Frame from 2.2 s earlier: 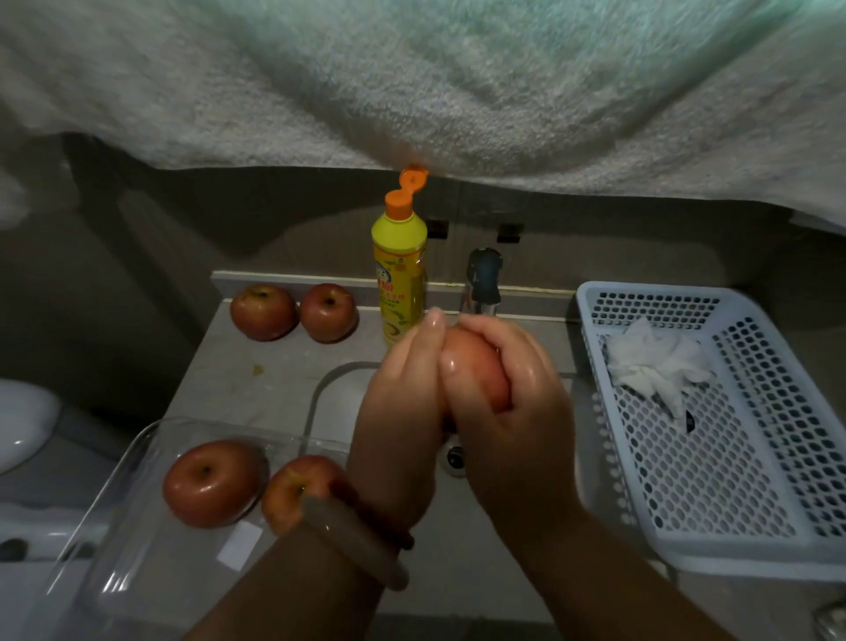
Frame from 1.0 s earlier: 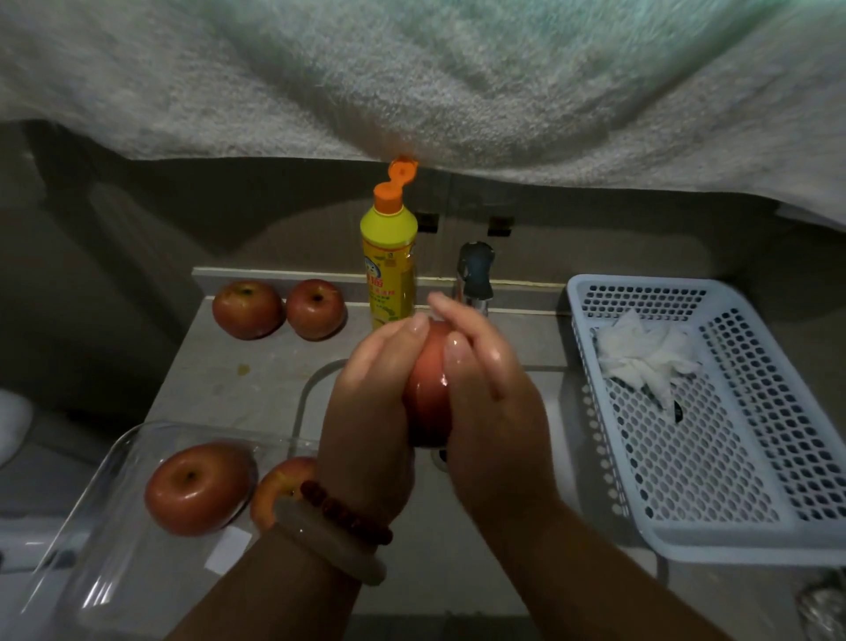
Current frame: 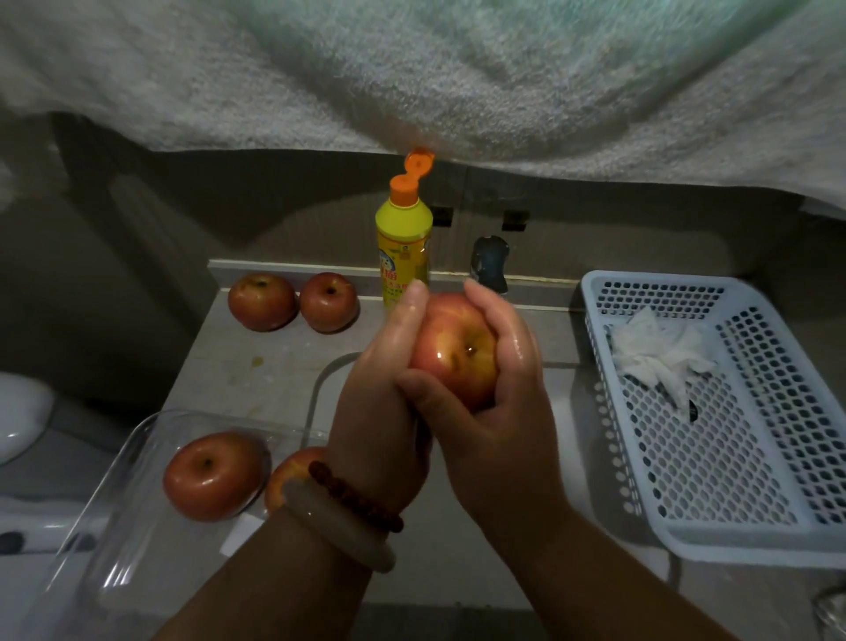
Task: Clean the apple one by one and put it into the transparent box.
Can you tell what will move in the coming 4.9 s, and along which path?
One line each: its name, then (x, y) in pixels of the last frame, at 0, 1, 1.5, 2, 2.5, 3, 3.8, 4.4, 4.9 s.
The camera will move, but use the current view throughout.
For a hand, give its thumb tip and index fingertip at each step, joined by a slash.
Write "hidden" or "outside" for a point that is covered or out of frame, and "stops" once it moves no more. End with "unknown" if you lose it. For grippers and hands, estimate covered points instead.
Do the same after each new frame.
red apple: (455, 352) (453, 358) (469, 365) (466, 366) (473, 356) (474, 373) (481, 362) (487, 370) (503, 371)
left hand: (421, 294)/(461, 292) (469, 327)/(458, 289) (418, 318)/(447, 323) (471, 325)/(479, 316) (493, 317)/(488, 299) (489, 346)/(475, 329) (500, 330)/(498, 299) (502, 340)/(506, 311) (552, 417)/(522, 299)
right hand: (394, 380)/(455, 271) (477, 316)/(473, 269) (456, 360)/(455, 307) (456, 358)/(459, 292) (479, 337)/(467, 291) (519, 317)/(479, 297) (492, 335)/(479, 295) (539, 308)/(508, 287) (497, 333)/(488, 305)

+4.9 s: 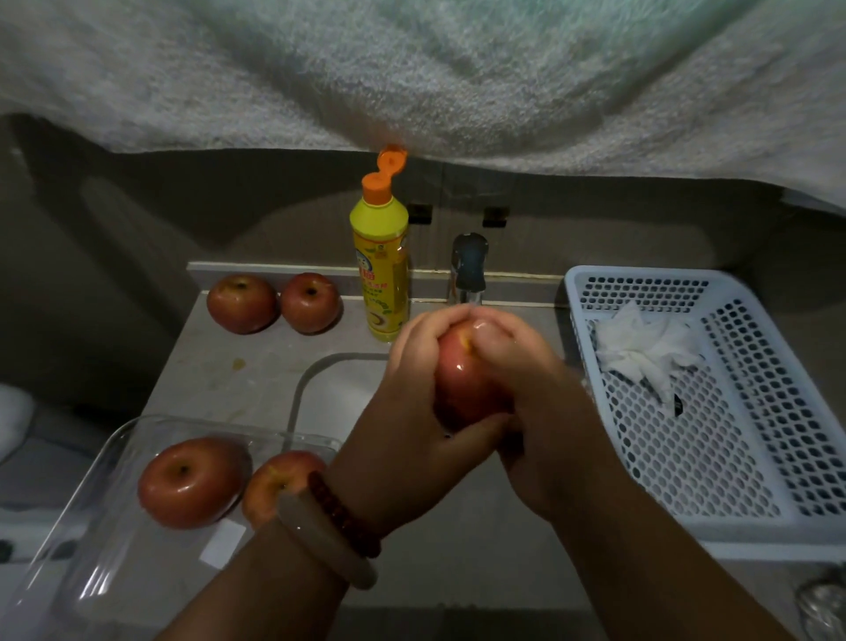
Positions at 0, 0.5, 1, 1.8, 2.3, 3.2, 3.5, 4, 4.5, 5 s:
red apple: (471, 373) (468, 369) (436, 378) (459, 361) (463, 367) (460, 371) (458, 366) (447, 371) (450, 372) (457, 376)
left hand: (519, 419)/(487, 298) (527, 410)/(477, 312) (478, 407)/(437, 339) (494, 382)/(461, 331) (499, 388)/(463, 336) (495, 390)/(460, 338) (495, 382)/(462, 338) (439, 343)/(460, 359) (456, 348)/(464, 352) (442, 340)/(459, 352)
right hand: (464, 334)/(458, 305) (492, 335)/(464, 321) (463, 298)/(467, 252) (471, 266)/(463, 249) (469, 270)/(462, 250) (472, 271)/(466, 250) (506, 311)/(504, 292) (439, 357)/(427, 352) (462, 353)/(450, 355) (450, 359)/(444, 350)

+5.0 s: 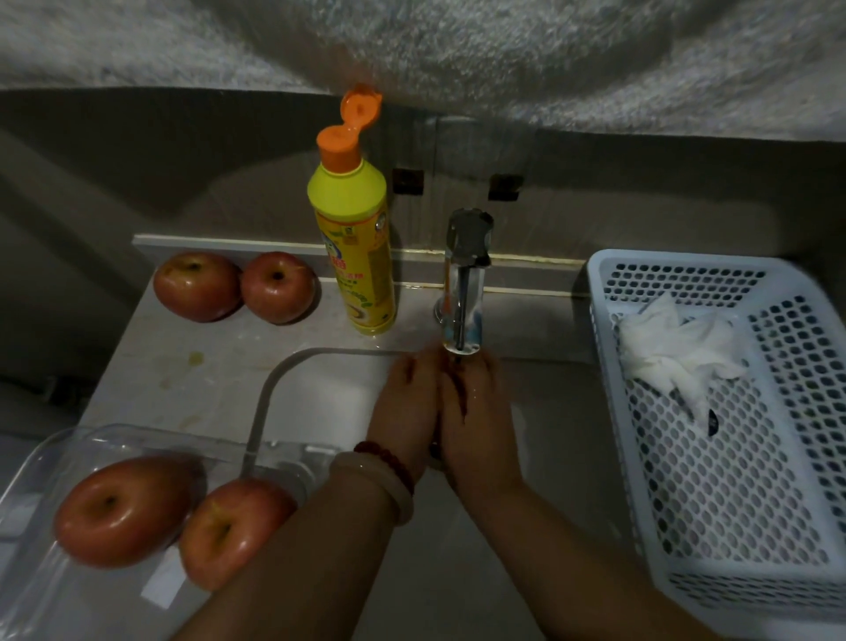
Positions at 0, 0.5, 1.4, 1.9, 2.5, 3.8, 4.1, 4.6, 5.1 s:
red apple: (449, 389) (438, 383) (442, 391) (432, 394) (461, 396) (445, 403) (458, 401) (451, 390) (445, 397)
left hand: (433, 343)/(454, 357) (406, 338)/(445, 351) (453, 361)/(458, 348) (443, 367)/(449, 360) (472, 377)/(475, 364) (435, 357)/(468, 361) (466, 371)/(464, 356) (469, 373)/(460, 348) (433, 354)/(460, 366)
right hand: (441, 371)/(436, 356) (437, 364)/(427, 356) (451, 363)/(432, 361) (439, 354)/(419, 353) (462, 362)/(436, 364) (427, 398)/(424, 365) (457, 363)/(439, 367) (480, 355)/(466, 349) (430, 386)/(425, 363)

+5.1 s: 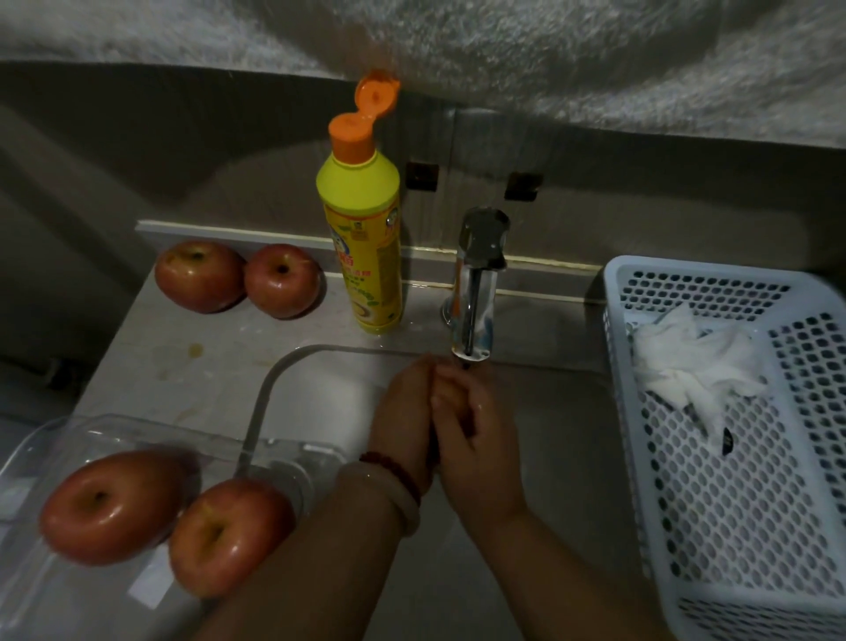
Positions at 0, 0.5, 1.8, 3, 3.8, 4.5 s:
red apple: (451, 403) (455, 409) (458, 402) (456, 407) (456, 408) (428, 439)
left hand: (440, 357)/(467, 371) (462, 358)/(489, 374) (456, 370)/(469, 365) (438, 363)/(459, 364) (446, 362)/(462, 371) (453, 396)/(428, 382)
right hand: (436, 392)/(431, 367) (449, 393)/(449, 357) (474, 372)/(453, 363) (453, 367)/(442, 365) (433, 402)/(444, 364) (487, 357)/(487, 280)

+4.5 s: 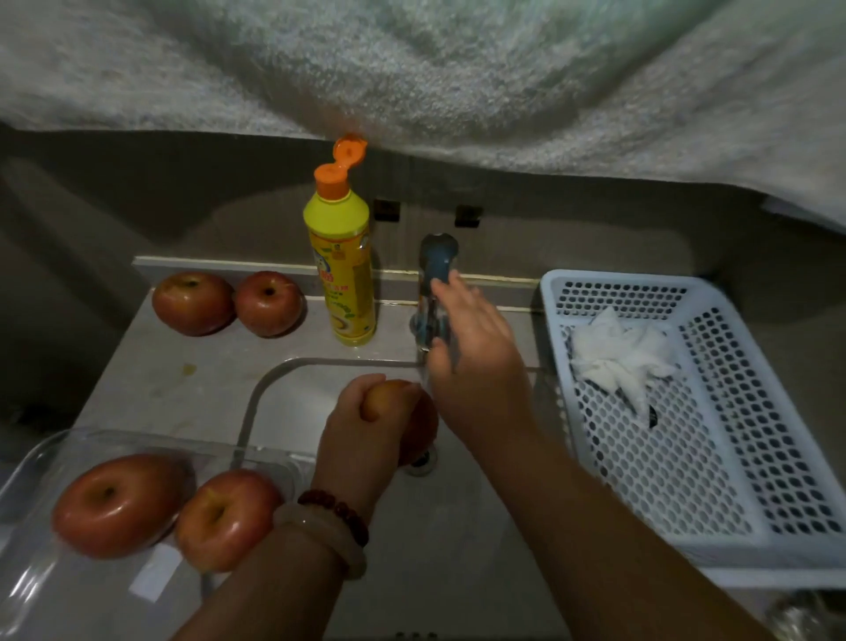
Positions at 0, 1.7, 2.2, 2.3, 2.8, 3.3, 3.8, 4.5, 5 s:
red apple: (400, 419) (490, 428) (438, 434) (426, 436) (420, 435) (425, 429) (436, 428) (424, 407) (416, 405)
white paper towel: (621, 357) (615, 309) (432, 394) (441, 375) (455, 364) (476, 362) (491, 352) (463, 391) (479, 360)
left hand: (418, 379)/(398, 374) (496, 379)/(485, 375) unknown
right hand: (444, 347)/(440, 286) (615, 334)/(614, 301) (408, 416)/(407, 349) (424, 390)/(409, 371) (448, 373)/(425, 361) (478, 366)/(445, 335) (492, 351)/(476, 320) (431, 408)/(425, 356) (457, 372)/(440, 323)

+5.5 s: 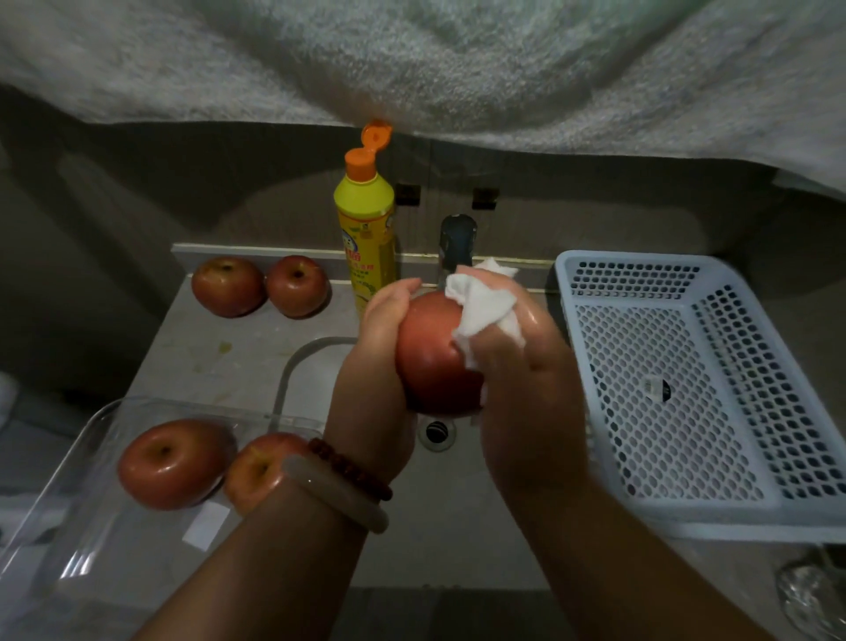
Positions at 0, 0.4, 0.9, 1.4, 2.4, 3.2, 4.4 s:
red apple: (443, 354) (476, 363) (457, 345) (458, 352) (483, 370) (436, 385) (227, 575)
white paper towel: (484, 309) (524, 303) (495, 328) (508, 340) (554, 317) (567, 330) (567, 330)
left hand: (420, 283)/(443, 276) (524, 360)/(488, 279) (445, 276)/(479, 300) (474, 308)/(485, 290) (497, 331)/(490, 304) (439, 347)/(437, 306) (160, 451)/(190, 431)
right hand: (456, 329)/(444, 263) (524, 303)/(509, 286) (474, 334)/(471, 284) (490, 347)/(490, 304) (535, 322)/(554, 283) (402, 454)/(418, 317) (174, 620)/(205, 514)

